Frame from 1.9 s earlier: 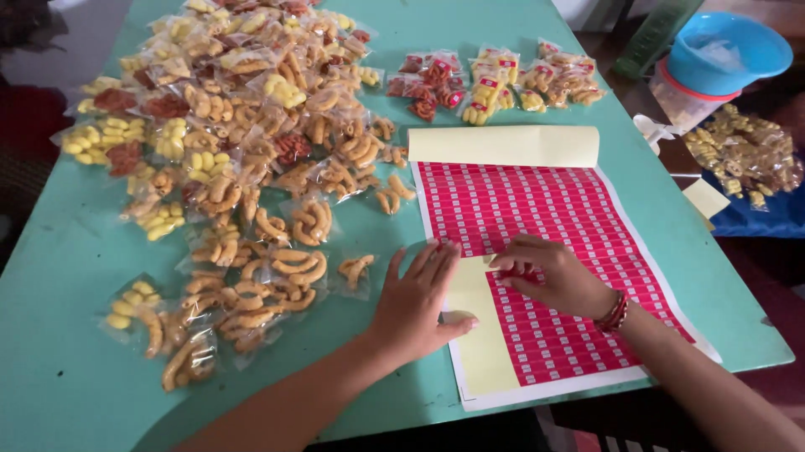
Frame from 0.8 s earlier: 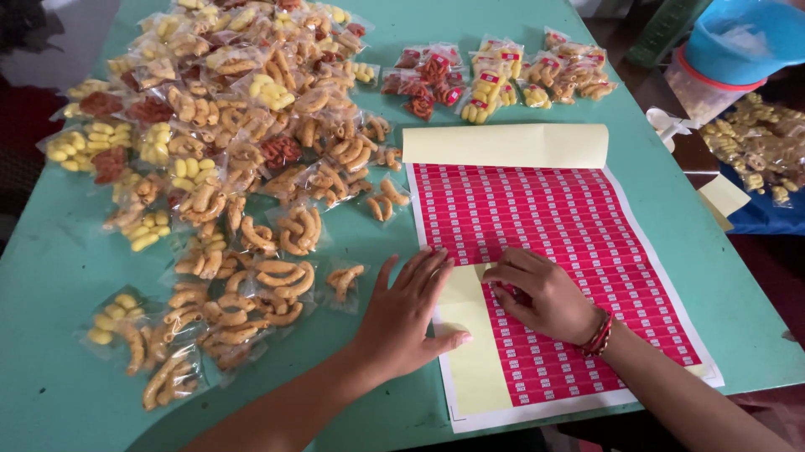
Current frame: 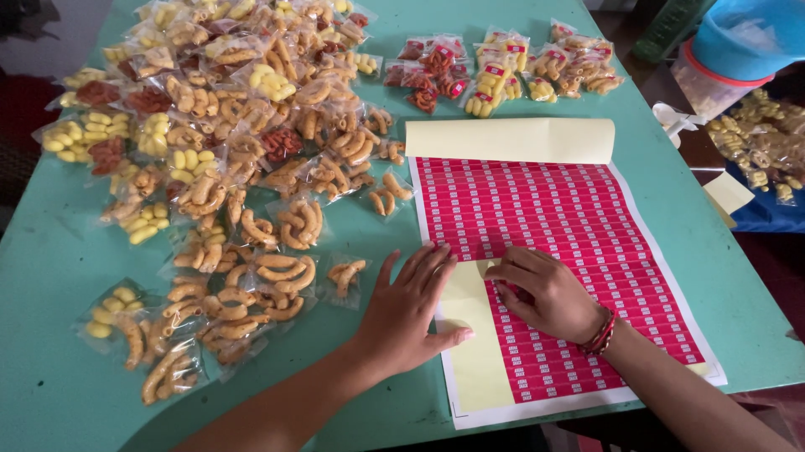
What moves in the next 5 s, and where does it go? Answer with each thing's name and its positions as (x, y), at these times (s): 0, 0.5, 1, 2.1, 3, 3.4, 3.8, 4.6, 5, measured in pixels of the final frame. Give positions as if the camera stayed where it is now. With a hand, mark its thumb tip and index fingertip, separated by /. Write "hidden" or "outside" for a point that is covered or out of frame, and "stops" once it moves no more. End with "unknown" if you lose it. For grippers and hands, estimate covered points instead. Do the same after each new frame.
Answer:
right hand: (500, 285)/(487, 276) (501, 284)/(488, 277) (500, 285)/(493, 280) (498, 287)/(491, 281) (512, 280)/(505, 279) (514, 276)/(501, 278) (517, 283)/(500, 288) (519, 298)/(503, 307) (505, 316)/(504, 306)

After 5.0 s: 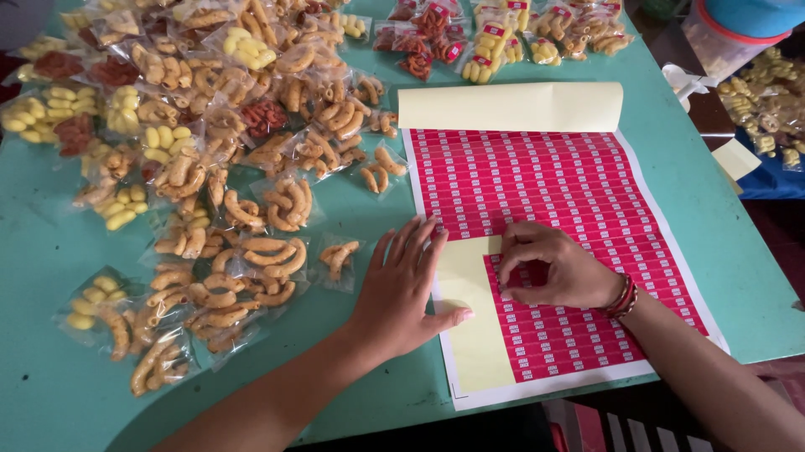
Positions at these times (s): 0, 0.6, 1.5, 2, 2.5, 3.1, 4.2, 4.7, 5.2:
right hand: (506, 294)/(505, 284) (502, 306)/(504, 283) (505, 324)/(506, 302) (506, 332)/(507, 306) (511, 326)/(511, 312) (510, 326)/(512, 311) (512, 351)/(515, 315) (514, 354)/(509, 311) (492, 291)/(483, 259)

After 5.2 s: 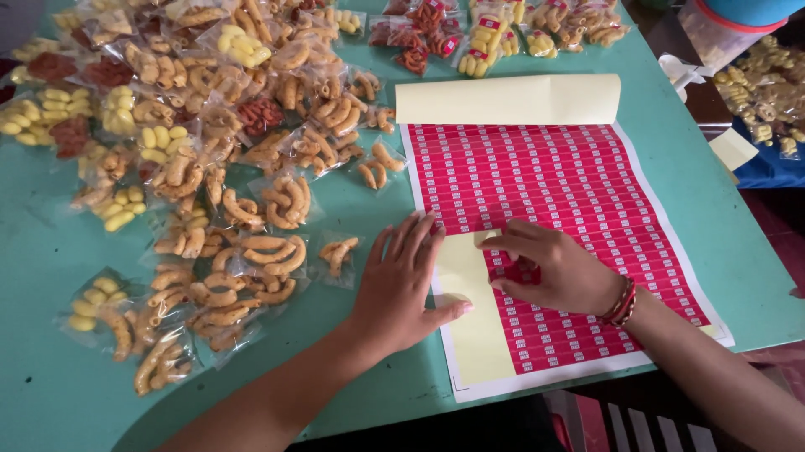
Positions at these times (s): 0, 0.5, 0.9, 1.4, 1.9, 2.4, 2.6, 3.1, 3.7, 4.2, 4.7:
clear packet of yellow snacks: (163, 142) (163, 142) (163, 142) (163, 142) (163, 142) (163, 142) (163, 142) (187, 143) (295, 157) (426, 248) (441, 259)
small red label sticker: (492, 252) (502, 250) (507, 244) (505, 243) (509, 238) (508, 240) (509, 239) (509, 238) (515, 236) (527, 263) (508, 272)
left hand: (470, 308)/(442, 231) (469, 310)/(441, 233) (470, 308)/(441, 231) (468, 297)/(446, 222) (341, 200)/(296, 157) (230, 157)/(181, 143) (155, 148)/(108, 137) (200, 150)/(165, 141) (319, 169)/(296, 136) (435, 245)/(437, 210) (444, 259)/(441, 239)
right hand: (492, 284)/(482, 252) (502, 255)/(499, 246) (510, 247)/(506, 243) (513, 243)/(510, 234) (517, 235)/(514, 227) (515, 235)/(511, 224) (517, 236)/(514, 229) (517, 237)/(513, 229) (526, 232)/(520, 220) (536, 263)/(531, 249) (519, 276)/(501, 270)

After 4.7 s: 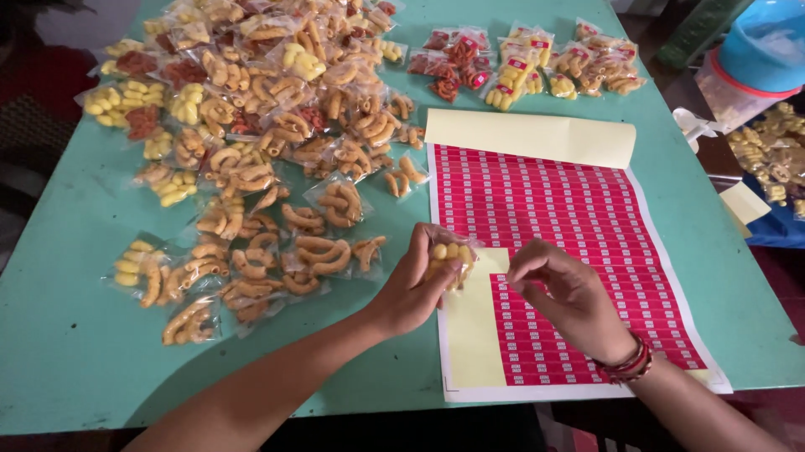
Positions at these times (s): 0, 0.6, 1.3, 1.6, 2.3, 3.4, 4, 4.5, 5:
small red label sticker: (511, 280) (466, 260) (466, 255) (463, 257) (461, 260) (457, 258) (449, 256) hidden hidden
left hand: (454, 262)/(453, 245) (456, 290)/(465, 252) (449, 281)/(465, 250) (451, 278)/(466, 251) (455, 269)/(466, 252) (451, 265)/(463, 253) (452, 258)/(459, 245) (451, 247)/(454, 242) (434, 242)/(451, 241)
right hand: (520, 287)/(505, 278) (475, 264)/(473, 250) (478, 262)/(471, 248) (474, 260)/(466, 255) (465, 256)/(468, 261) (463, 256)/(465, 254) (454, 266)/(462, 239) (455, 261)/(455, 251) (457, 262)/(454, 254)

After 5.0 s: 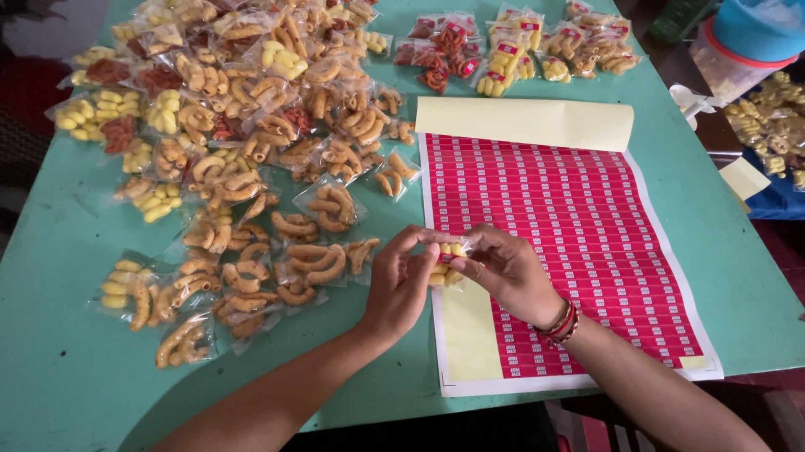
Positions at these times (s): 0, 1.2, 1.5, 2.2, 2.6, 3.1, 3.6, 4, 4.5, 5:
clear packet of yellow snacks: (447, 262) (462, 261) (463, 258) (461, 263) (460, 268) (455, 270) (455, 270) (454, 266) stops
left hand: (430, 245)/(448, 242) (456, 256)/(454, 249) (453, 255)/(456, 246) (454, 250)/(460, 263) (451, 249)/(466, 268) (445, 250)/(464, 264) (434, 248)/(458, 268) (429, 244)/(450, 270) (452, 249)/(462, 261) (444, 259)/(464, 254)
right hand: (455, 263)/(451, 255) (476, 246)/(461, 256) (479, 242)/(460, 253) (479, 244)/(466, 263) (467, 250)/(460, 271) (466, 253)/(455, 272) (471, 249)/(457, 272) (472, 249)/(457, 269) (469, 253)/(453, 262) (475, 251)/(453, 258)

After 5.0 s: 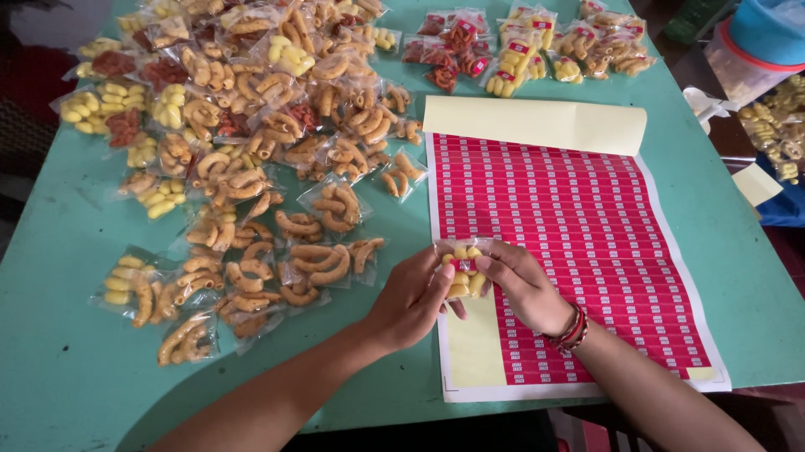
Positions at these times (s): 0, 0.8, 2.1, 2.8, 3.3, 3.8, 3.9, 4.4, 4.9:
clear packet of yellow snacks: (464, 270) (464, 271) (462, 285) (460, 286) (456, 281) (462, 261) (462, 262) (465, 272) (466, 274)
left hand: (449, 265)/(470, 259) (450, 273)/(459, 260) (460, 268)/(459, 285) (442, 257)/(458, 285) (431, 245)/(449, 285) (458, 275)/(459, 272) (466, 280)/(458, 275) (473, 295)/(463, 283) (475, 295)/(464, 284)
right hand: (481, 256)/(458, 261) (475, 271)/(455, 266) (465, 267)/(456, 283) (474, 263)/(446, 271) (482, 265)/(447, 270) (479, 250)/(491, 254) (471, 267)/(478, 268) (474, 276)/(480, 278) (476, 274)/(479, 279)

